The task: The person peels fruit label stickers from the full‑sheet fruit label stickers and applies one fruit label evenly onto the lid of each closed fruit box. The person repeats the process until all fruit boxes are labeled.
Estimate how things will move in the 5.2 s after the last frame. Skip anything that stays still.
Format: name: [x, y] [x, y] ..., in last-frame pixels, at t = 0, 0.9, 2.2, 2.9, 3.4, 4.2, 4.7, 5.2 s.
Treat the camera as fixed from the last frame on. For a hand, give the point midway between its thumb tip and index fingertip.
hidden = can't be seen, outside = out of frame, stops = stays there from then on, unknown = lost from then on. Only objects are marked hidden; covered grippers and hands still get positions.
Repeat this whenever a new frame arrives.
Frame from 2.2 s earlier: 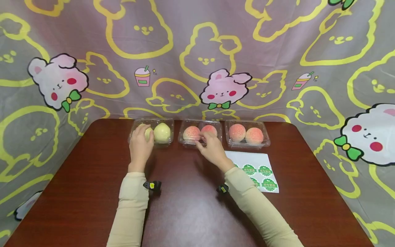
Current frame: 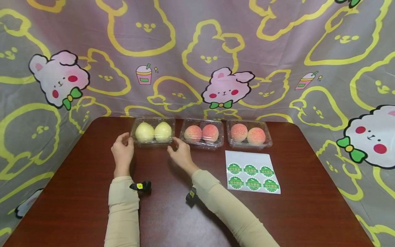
clear plastic box of two yellow pears: [154, 132] [152, 135] [151, 139] [151, 141] [150, 147] [150, 150] stops
left hand: [128, 136] [123, 138] [122, 143] [124, 147] [124, 155] [126, 147] [126, 147] [127, 151]
right hand: [170, 143] [173, 145] [170, 147] [170, 151] [171, 156] stops

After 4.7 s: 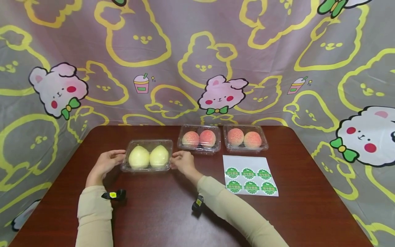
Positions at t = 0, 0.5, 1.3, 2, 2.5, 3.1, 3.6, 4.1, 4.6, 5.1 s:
clear plastic box of two yellow pears: [148, 156] [148, 158] [149, 163] [150, 164] [153, 165] [156, 167] [160, 168] [164, 168] [169, 169] [172, 169]
left hand: [124, 154] [126, 158] [126, 163] [127, 164] [129, 166] [132, 168] [136, 168] [140, 169] [145, 169] [149, 169]
right hand: [170, 158] [170, 161] [172, 166] [173, 166] [176, 168] [179, 168] [183, 169] [187, 169] [192, 169] [196, 170]

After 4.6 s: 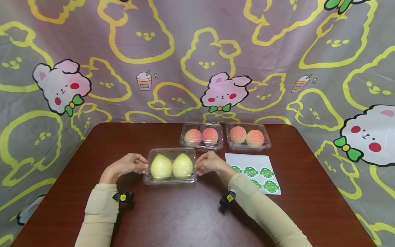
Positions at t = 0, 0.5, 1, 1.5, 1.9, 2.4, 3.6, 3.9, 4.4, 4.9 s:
clear plastic box of two yellow pears: [171, 166] [175, 167] [179, 167] [184, 168] [188, 168] [192, 168] [197, 169] stops
left hand: [147, 166] [151, 166] [156, 167] [160, 167] [164, 167] [168, 167] [171, 162] [171, 158] [173, 151] [176, 152]
right hand: [195, 167] [199, 168] [204, 170] [208, 170] [213, 170] [217, 170] [227, 162] [235, 157] [251, 156] [264, 162]

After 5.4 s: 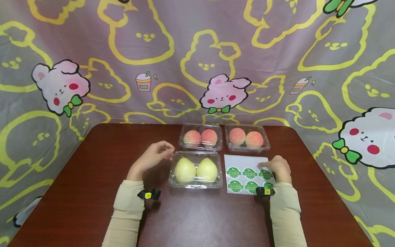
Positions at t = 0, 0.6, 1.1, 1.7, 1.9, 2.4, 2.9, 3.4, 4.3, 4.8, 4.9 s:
white sheet of green fruit labels: [250, 174] [250, 175] [252, 175] [256, 171] [256, 170] [255, 158] [252, 148] [245, 143] [229, 137] [223, 138] [222, 138]
round green fruit label sticker: [233, 172] [234, 174] [236, 173] [239, 170] [238, 169] [237, 159] [234, 147] [225, 143] [210, 137] [204, 139] [203, 138]
left hand: [173, 151] [173, 151] [172, 151] [175, 152] [177, 153] [182, 154] [185, 152] [192, 149] [199, 144] [197, 145] [196, 144]
right hand: [265, 168] [263, 171] [263, 168] [266, 158] [266, 157] [268, 150] [267, 144] [258, 140] [245, 136] [241, 135] [242, 135]

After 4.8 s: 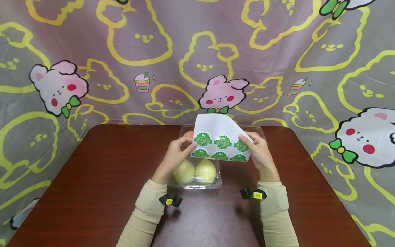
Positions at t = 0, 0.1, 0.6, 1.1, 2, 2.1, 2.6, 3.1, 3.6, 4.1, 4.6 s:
white sheet of green fruit labels: [222, 139] [220, 139] [213, 137] stops
round green fruit label sticker: [203, 139] [202, 139] [196, 135] [195, 133] [192, 135] [191, 135] [191, 138] [190, 140] [190, 140] [191, 143] [193, 143]
left hand: [196, 146] [194, 144] [189, 141] [188, 137] [183, 133] [184, 134] [185, 136] stops
right hand: [239, 136] [240, 135] [239, 140] [237, 141] [234, 142] [234, 142] [232, 142] [231, 143] [231, 143] [229, 141] [228, 140]

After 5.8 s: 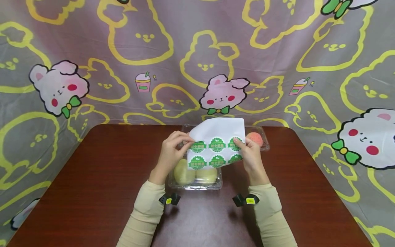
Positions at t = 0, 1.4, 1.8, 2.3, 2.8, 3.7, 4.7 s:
white sheet of green fruit labels: [217, 142] [220, 140] [222, 139] [226, 137] [233, 138] [251, 154] [248, 173]
left hand: [193, 143] [196, 144] [196, 144] [192, 141] [188, 141] [187, 141] [184, 142]
right hand: [235, 139] [236, 138] [238, 137] [244, 136] [250, 137] [266, 147] [262, 168]

